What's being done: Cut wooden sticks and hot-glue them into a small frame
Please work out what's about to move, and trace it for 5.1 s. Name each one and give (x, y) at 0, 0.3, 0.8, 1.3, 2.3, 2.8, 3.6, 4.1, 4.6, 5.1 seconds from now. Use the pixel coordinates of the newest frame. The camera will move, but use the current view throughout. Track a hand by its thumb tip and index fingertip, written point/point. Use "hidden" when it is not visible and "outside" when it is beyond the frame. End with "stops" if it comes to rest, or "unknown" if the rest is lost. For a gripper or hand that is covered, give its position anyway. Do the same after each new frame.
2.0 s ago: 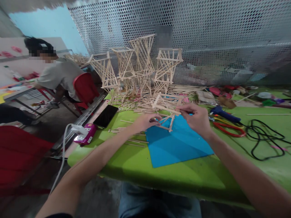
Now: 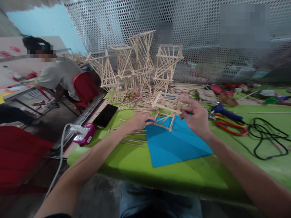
right hand: (178, 109)/(179, 101) (178, 108)/(182, 102) (173, 114)/(182, 98) (174, 114)/(182, 95) (174, 115)/(180, 98) (174, 115)/(178, 108) (175, 114)/(177, 107) (175, 115)/(176, 103) (176, 114)/(175, 104) (177, 114)/(174, 106)

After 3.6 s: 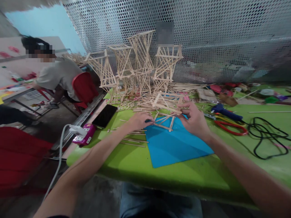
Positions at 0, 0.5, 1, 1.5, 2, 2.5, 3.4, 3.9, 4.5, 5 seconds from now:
small wooden stick frame: (167, 111) (167, 111) (166, 111) (166, 111) (166, 111) (166, 111) (166, 110) (166, 106) (165, 103) (163, 103)
left hand: (154, 123)/(154, 123) (154, 123)/(154, 122) (154, 123)/(155, 122) (154, 123)/(155, 122) (154, 123)/(155, 122) (154, 123)/(155, 123) (150, 116)/(153, 117) (151, 110)/(150, 107) (152, 108)/(149, 96) (154, 112)/(151, 93)
right hand: (175, 114)/(177, 107) (175, 115)/(176, 103) (176, 114)/(175, 104) (177, 114)/(174, 105) (176, 114)/(173, 105) (176, 113)/(173, 105) (178, 110)/(178, 100) (181, 106)/(182, 98) (176, 107)/(178, 104) (170, 114)/(169, 113)

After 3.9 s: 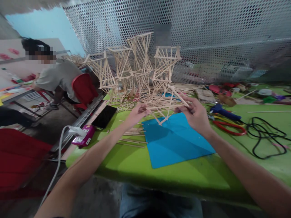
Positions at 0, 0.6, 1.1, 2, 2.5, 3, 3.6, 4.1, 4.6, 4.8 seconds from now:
left hand: (150, 111)/(149, 108) (151, 109)/(148, 97) (153, 112)/(150, 94) (164, 111)/(172, 103) (157, 128)/(156, 125) (162, 128)/(160, 123) (164, 128)/(163, 126) stops
right hand: (179, 107)/(181, 99) (175, 108)/(177, 105) (169, 114)/(168, 113) (174, 124)/(177, 120) (171, 124)/(171, 118) (165, 123)/(165, 119) (166, 123)/(166, 118) (165, 122)/(167, 117) (165, 123)/(167, 124) (166, 121)/(167, 123)

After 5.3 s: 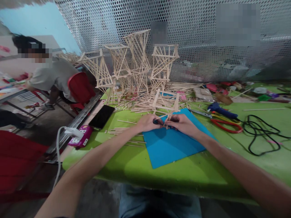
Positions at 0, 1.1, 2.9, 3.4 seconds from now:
blue hot glue gun: (222, 111) (222, 111) hidden (181, 128)
right hand: (164, 122)/(166, 124) (212, 103)/(216, 102) unknown

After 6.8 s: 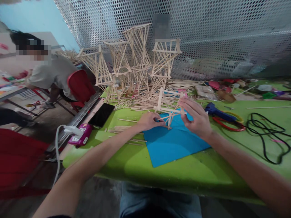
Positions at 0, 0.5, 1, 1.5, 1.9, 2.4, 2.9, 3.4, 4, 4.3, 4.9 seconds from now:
left hand: (166, 124)/(163, 123) (157, 117)/(158, 118) (153, 107)/(165, 98) (156, 109)/(165, 99) (156, 110)/(163, 101) (156, 109)/(161, 102) (156, 110)/(162, 101) (156, 110)/(162, 101) (156, 110)/(162, 98) (156, 110)/(154, 95) (156, 126)/(155, 123)
right hand: (183, 114)/(177, 103) (181, 115)/(177, 103) (180, 115)/(177, 103) (179, 114)/(176, 102) (178, 114)/(175, 101) (180, 111)/(174, 100) (181, 110)/(174, 100) (180, 111)/(174, 101) (178, 112)/(176, 98) (182, 109)/(186, 96) (166, 121)/(165, 117)

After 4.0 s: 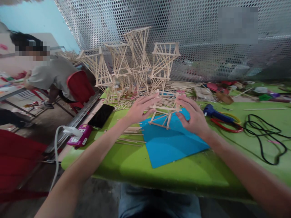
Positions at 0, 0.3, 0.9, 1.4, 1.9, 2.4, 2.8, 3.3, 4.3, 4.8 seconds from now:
small wooden stick frame: (165, 110) (167, 109) (169, 110) (168, 112) (170, 112) (170, 112) (168, 112) (179, 104) stops
left hand: (156, 111)/(161, 99) (155, 111)/(154, 96) (155, 127)/(154, 124) (156, 130)/(153, 128) (156, 130)/(153, 128) (156, 130)/(153, 128) (156, 130)/(154, 127) (157, 110)/(156, 104) (161, 113)/(163, 115) (162, 115)/(164, 116)
right hand: (177, 114)/(176, 100) (181, 110)/(185, 97) (166, 122)/(165, 118) (165, 124)/(164, 124) (165, 125)/(166, 126) (165, 125)/(166, 127) (165, 125)/(165, 125) (172, 114)/(172, 115) (173, 115)/(172, 116) (172, 116)/(172, 116)

